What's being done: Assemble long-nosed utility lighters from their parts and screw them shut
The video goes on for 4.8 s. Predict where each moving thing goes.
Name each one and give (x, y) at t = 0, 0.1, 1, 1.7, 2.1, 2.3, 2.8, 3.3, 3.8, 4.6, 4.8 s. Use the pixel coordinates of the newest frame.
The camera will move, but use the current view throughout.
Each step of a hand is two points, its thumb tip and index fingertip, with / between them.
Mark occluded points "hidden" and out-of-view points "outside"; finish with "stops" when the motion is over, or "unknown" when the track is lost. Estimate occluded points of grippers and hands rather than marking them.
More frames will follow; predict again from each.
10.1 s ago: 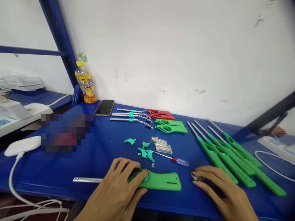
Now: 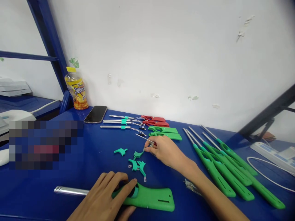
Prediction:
purple-handled screwdriver: (153, 143) (153, 143) (185, 191) (193, 216) (195, 202) (197, 189) (202, 163) (217, 172) (191, 172) (185, 172) (183, 170)
right hand: (146, 149)/(145, 149) (146, 148)/(145, 150) (168, 185)/(171, 193) (181, 201)/(170, 195) unknown

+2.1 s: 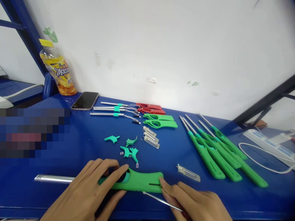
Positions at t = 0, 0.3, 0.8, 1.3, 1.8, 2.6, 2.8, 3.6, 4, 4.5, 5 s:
purple-handled screwdriver: (186, 187) (189, 176) (197, 150) (212, 159) (184, 159) (178, 159) (175, 158) (180, 159) (182, 168) (178, 168) (178, 163)
left hand: (115, 190)/(125, 167) (116, 188)/(126, 166) (118, 184)/(129, 164) (120, 185)/(129, 164) (120, 186)/(128, 164) (117, 186)/(127, 165) (117, 187)/(127, 165) (119, 188)/(127, 164) (118, 187)/(128, 164) stops

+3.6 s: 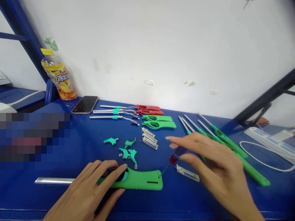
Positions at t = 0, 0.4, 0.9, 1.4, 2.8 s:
purple-handled screwdriver: (174, 159) (175, 168) (171, 168) (171, 163) (176, 162)
right hand: (179, 154)/(168, 144) (182, 160)/(174, 156) (178, 163)/(170, 162) (176, 157)/(172, 156) (173, 159)/(167, 153)

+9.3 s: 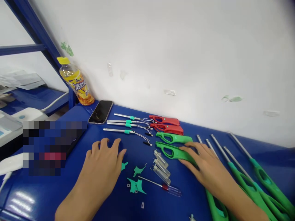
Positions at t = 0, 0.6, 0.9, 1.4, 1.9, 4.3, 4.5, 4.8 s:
green lighter shell cover half: (177, 152) (181, 154) (198, 151) (203, 154) hidden (199, 159) stops
green lighter shell base half: (177, 155) (177, 155) (177, 155) (177, 156) (175, 145) hidden hidden outside
metal nozzle tube with teal collar and wires: (127, 132) (128, 133) (128, 135) (115, 160) (98, 185) (115, 214) (119, 214) outside
left hand: (120, 148)/(120, 139) (122, 133)/(126, 131) (120, 134)/(126, 134) (110, 160)/(116, 153) (95, 189)/(103, 174) (108, 213)/(119, 211) (111, 214)/(124, 210) (110, 220)/(125, 215)
right hand: (182, 159)/(180, 149) (191, 161)/(184, 150) (206, 155)/(199, 146) (182, 160)/(179, 152) (183, 160)/(181, 149) unknown

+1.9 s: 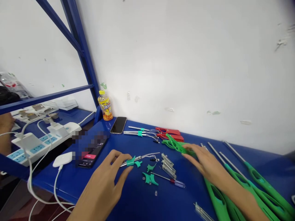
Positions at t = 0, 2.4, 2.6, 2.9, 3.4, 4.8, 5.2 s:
green lighter shell base half: (177, 146) hidden hidden (160, 200) (162, 202) (161, 205) (158, 201)
metal nozzle tube with teal collar and wires: (130, 162) (139, 189) (142, 189) (143, 191) (142, 190) (139, 195) (135, 191)
left hand: (129, 164)/(132, 158) (133, 190)/(141, 187) (135, 191)/(145, 186) (136, 194)/(146, 188) (133, 195)/(146, 191) (126, 204)/(146, 195) (122, 199)/(142, 193)

